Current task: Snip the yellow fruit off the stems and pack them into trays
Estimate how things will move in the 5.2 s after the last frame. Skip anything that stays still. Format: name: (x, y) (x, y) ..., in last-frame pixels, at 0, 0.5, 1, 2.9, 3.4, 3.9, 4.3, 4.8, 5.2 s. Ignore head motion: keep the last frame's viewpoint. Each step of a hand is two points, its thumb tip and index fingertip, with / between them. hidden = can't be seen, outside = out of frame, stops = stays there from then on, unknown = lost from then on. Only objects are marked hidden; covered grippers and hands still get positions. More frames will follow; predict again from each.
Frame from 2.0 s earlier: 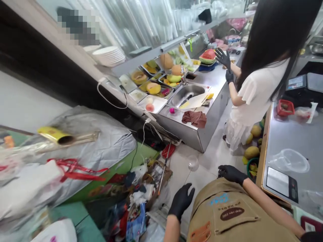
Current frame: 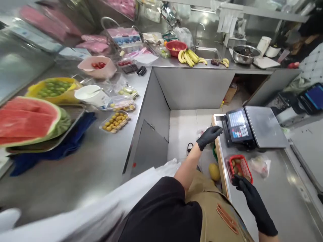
stack of clear plastic lids: hidden hidden hidden (178, 18) (178, 18) (178, 18) (177, 17) (232, 52) (264, 65)
left hand: (223, 129)/(223, 133) (164, 84)/(166, 89) (158, 61)/(159, 69) unknown
right hand: (240, 182)/(233, 177) (182, 91)/(184, 98) (176, 60)/(176, 67) (182, 50)/(184, 58) (184, 52)/(186, 59) (188, 56)/(189, 63) (197, 61)/(198, 67) (231, 38)/(239, 45) (266, 55)/(263, 60)

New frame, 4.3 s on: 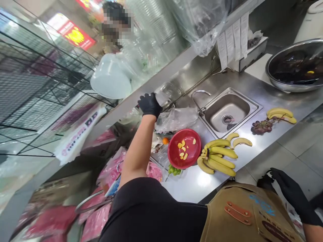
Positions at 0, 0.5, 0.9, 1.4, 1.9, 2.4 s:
stack of clear plastic lids: (167, 95) outside outside outside hidden hidden
left hand: (165, 108)/(155, 98) outside outside unknown
right hand: (276, 176)/(271, 171) outside outside unknown

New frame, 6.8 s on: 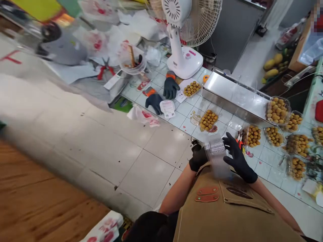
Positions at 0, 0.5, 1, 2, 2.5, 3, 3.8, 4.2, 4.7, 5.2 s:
stack of clear plastic lids: (216, 152) (196, 141) (187, 118) (188, 110) stops
clear tray of yellow fruit: (208, 120) (208, 120) (208, 120) (214, 126) (216, 128) stops
clear plastic lid: hidden hidden (234, 133) (214, 125) (216, 127) (217, 129) (216, 129) stops
right hand: (223, 156)/(226, 134) (205, 143)/(212, 124) (231, 136)/(235, 137) (219, 123)/(222, 121) (237, 128)/(234, 130) unknown

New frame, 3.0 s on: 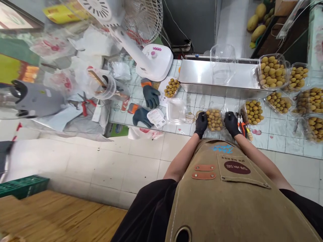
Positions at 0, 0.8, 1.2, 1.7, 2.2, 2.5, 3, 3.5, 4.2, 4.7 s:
clear tray of yellow fruit: (215, 120) (213, 121) (212, 120) (212, 121) (211, 121) (214, 118) (213, 124) (214, 129) (211, 127) (213, 124)
clear plastic lid: (215, 119) (213, 120) (213, 120) (212, 121) (212, 121) (214, 118) (213, 123) (214, 129) (211, 126) (213, 123)
left hand: (204, 114)/(205, 113) (216, 106)/(213, 109) (222, 107)/(217, 110) (217, 107)/(213, 110) (216, 108)/(210, 111) (208, 106)/(204, 112) (208, 110)/(204, 116) (205, 120)/(202, 124) (213, 115)/(212, 116) (215, 112)/(210, 113)

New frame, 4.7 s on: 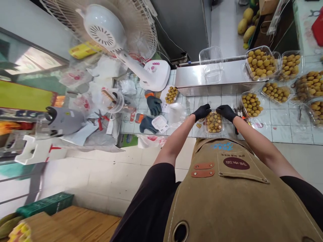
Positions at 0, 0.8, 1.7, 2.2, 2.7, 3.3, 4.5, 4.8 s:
clear tray of yellow fruit: (213, 122) (210, 118) stops
clear tray of yellow fruit: (251, 104) (251, 104) (251, 104) (250, 105) (236, 111) (232, 112) stops
orange-handled snips: (241, 118) (240, 118) (201, 117) (170, 114) (149, 113) stops
clear plastic lid: (213, 122) (210, 117) stops
left hand: (213, 110)/(209, 112) (223, 123)/(218, 111) (206, 118)/(206, 116) unknown
right hand: (215, 110)/(216, 112) (233, 128)/(245, 119) (205, 129)/(204, 117) (232, 108)/(237, 99) (227, 116)/(242, 103) (225, 119)/(239, 106) (241, 117)/(248, 115) (239, 120)/(245, 116)

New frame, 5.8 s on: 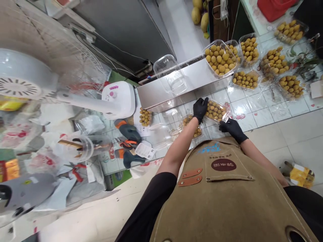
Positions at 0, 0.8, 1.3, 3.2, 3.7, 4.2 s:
stack of clear plastic lids: (160, 136) (160, 136) (160, 136) (167, 116) (163, 119) (159, 118)
clear tray of yellow fruit: (216, 111) (221, 117) (221, 120) (207, 112) stops
clear tray of yellow fruit: (220, 58) (220, 58) (220, 58) (242, 104) (237, 111) (237, 111)
clear plastic lid: (217, 111) (221, 117) (222, 119) (208, 111) stops
left hand: (207, 97)/(205, 105) (220, 110)/(217, 106) (220, 111)/(213, 113) (179, 113)/(167, 110) (178, 115)/(163, 112) (172, 118)/(165, 109)
right hand: (218, 119)/(223, 122) (228, 112)/(233, 110) (226, 112)/(230, 110) (252, 114)/(253, 109) (245, 120)/(248, 118) unknown

